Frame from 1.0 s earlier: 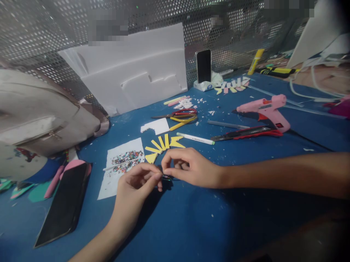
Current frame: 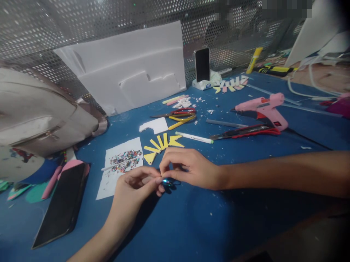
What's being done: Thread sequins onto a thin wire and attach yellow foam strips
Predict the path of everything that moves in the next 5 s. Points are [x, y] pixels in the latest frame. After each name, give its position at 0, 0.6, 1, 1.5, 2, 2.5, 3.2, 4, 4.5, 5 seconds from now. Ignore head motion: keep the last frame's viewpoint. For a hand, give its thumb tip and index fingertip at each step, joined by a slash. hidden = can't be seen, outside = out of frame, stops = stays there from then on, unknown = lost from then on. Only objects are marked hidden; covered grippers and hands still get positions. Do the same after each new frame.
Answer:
thin wire with sequins: [167, 183] [164, 178] [163, 174] [160, 175] [161, 177] [163, 176] [166, 179] [166, 181] [166, 183] [166, 184]
left hand: [163, 177]/[160, 180] [160, 173]/[159, 176] [158, 172]/[157, 176] [158, 172]/[156, 177] [159, 173]/[158, 177] [159, 175]/[160, 180] [163, 182]/[161, 177] [158, 173]/[157, 179] stops
right hand: [164, 177]/[166, 178] [167, 172]/[166, 173] [166, 168]/[167, 170] [162, 177]/[161, 173] [163, 179]/[161, 175] [164, 174]/[164, 173] stops

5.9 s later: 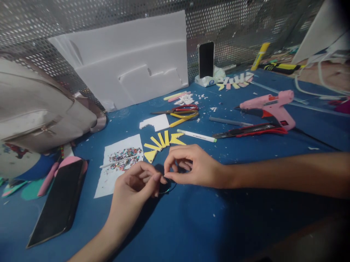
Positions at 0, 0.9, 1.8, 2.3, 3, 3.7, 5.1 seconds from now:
thin wire with sequins: [168, 187] [162, 171] [164, 174] [162, 171] [165, 175] [167, 174] [162, 170]
left hand: [160, 172]/[158, 180] [158, 172]/[156, 179] [156, 169]/[155, 174] [158, 174]/[158, 176] [159, 172]/[158, 174] [160, 175]/[159, 179] [155, 176]/[160, 180]
right hand: [167, 177]/[168, 176] [168, 179]/[167, 175] [168, 170]/[167, 170] [168, 171]/[165, 169] [168, 174]/[167, 173] [167, 167]/[157, 168] [164, 175]/[168, 168]

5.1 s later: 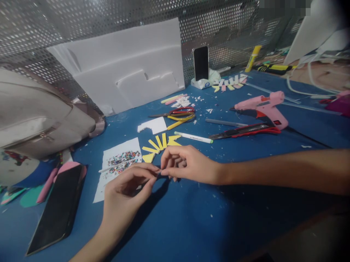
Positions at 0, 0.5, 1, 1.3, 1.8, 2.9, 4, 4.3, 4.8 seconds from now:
thin wire with sequins: [160, 172] [160, 177] [163, 175] [165, 175] [160, 174] [162, 177] [164, 179] stops
left hand: [153, 179]/[157, 182] [154, 184]/[158, 185] [155, 182]/[158, 183] [155, 185]/[159, 186] [155, 182]/[160, 184] [156, 183]/[159, 180] [158, 182]/[165, 182] [159, 182]/[164, 183] [158, 181]/[164, 180]
right hand: [161, 177]/[165, 170] [162, 183]/[159, 172] [161, 187]/[162, 182] [161, 186]/[165, 186] [161, 180]/[160, 180] [168, 180]/[167, 182] [167, 182]/[167, 182] stops

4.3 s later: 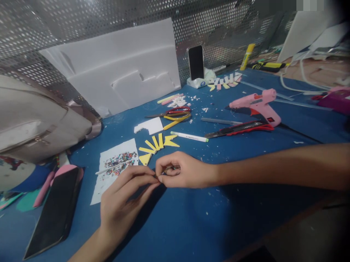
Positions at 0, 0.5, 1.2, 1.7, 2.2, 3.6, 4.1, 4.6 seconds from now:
thin wire with sequins: [159, 179] [160, 180] [159, 184] [158, 185] [158, 182] [162, 199] stops
left hand: [154, 182]/[159, 183] [154, 181]/[159, 179] [152, 183]/[155, 184] [151, 183]/[155, 185] [153, 182]/[156, 188] [150, 198]/[149, 205] [151, 196]/[145, 192] [149, 197]/[146, 197]
right hand: [163, 182]/[163, 183] [163, 183]/[163, 182] [164, 182]/[164, 183] [162, 182]/[163, 184] [159, 182]/[162, 182] [158, 186]/[164, 191] [155, 180]/[165, 194] [155, 185]/[165, 193]

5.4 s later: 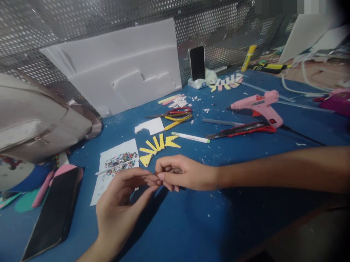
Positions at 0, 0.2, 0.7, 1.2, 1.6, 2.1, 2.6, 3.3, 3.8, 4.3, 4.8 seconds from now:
thin wire with sequins: [159, 182] [157, 180] [157, 182] [157, 184] [157, 181] [159, 183] [163, 190] [163, 192] [162, 189] [165, 172] [164, 178]
left hand: [153, 187]/[148, 174] [154, 185]/[148, 172] [152, 182]/[147, 169] [151, 181]/[148, 170] [149, 179]/[154, 178] [146, 178]/[149, 176] [150, 179]/[153, 182] [153, 184]/[156, 189] [147, 181]/[154, 179] [144, 163]/[146, 152] [155, 166]/[156, 167]
right hand: [157, 179]/[163, 183] [157, 180]/[163, 183] [157, 176]/[161, 181] [159, 174]/[162, 179] [160, 170]/[163, 177] [163, 169]/[165, 177] [157, 188]/[156, 187] [162, 190]/[162, 189] [164, 192]/[166, 194] [159, 160]/[161, 164] [156, 173]/[159, 176]

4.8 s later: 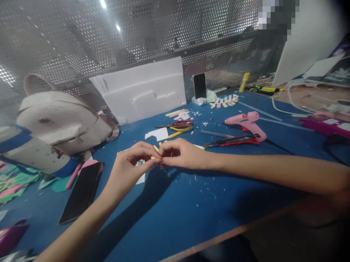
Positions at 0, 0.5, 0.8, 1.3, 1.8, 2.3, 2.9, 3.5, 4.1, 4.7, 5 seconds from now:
thin wire with sequins: [165, 167] [159, 162] [166, 165] [157, 138] [145, 133] [141, 143] [138, 148] [140, 156] [141, 162] [148, 159] [155, 157]
left hand: [159, 158]/[160, 159] [157, 153]/[157, 157] [158, 149]/[158, 153] [154, 165]/[150, 160] [152, 165]/[149, 159] [153, 167]/[147, 154] [156, 169]/[144, 148] [155, 169]/[144, 150] [154, 168]/[147, 155] stops
right hand: [160, 163]/[161, 166] [157, 158]/[155, 159] [159, 157]/[158, 157] [153, 128]/[153, 130] [135, 119]/[137, 121] [136, 134]/[138, 135] [134, 139]/[137, 140] [134, 144]/[138, 145] [134, 143]/[139, 146] [141, 136]/[144, 139] [145, 137]/[147, 139]

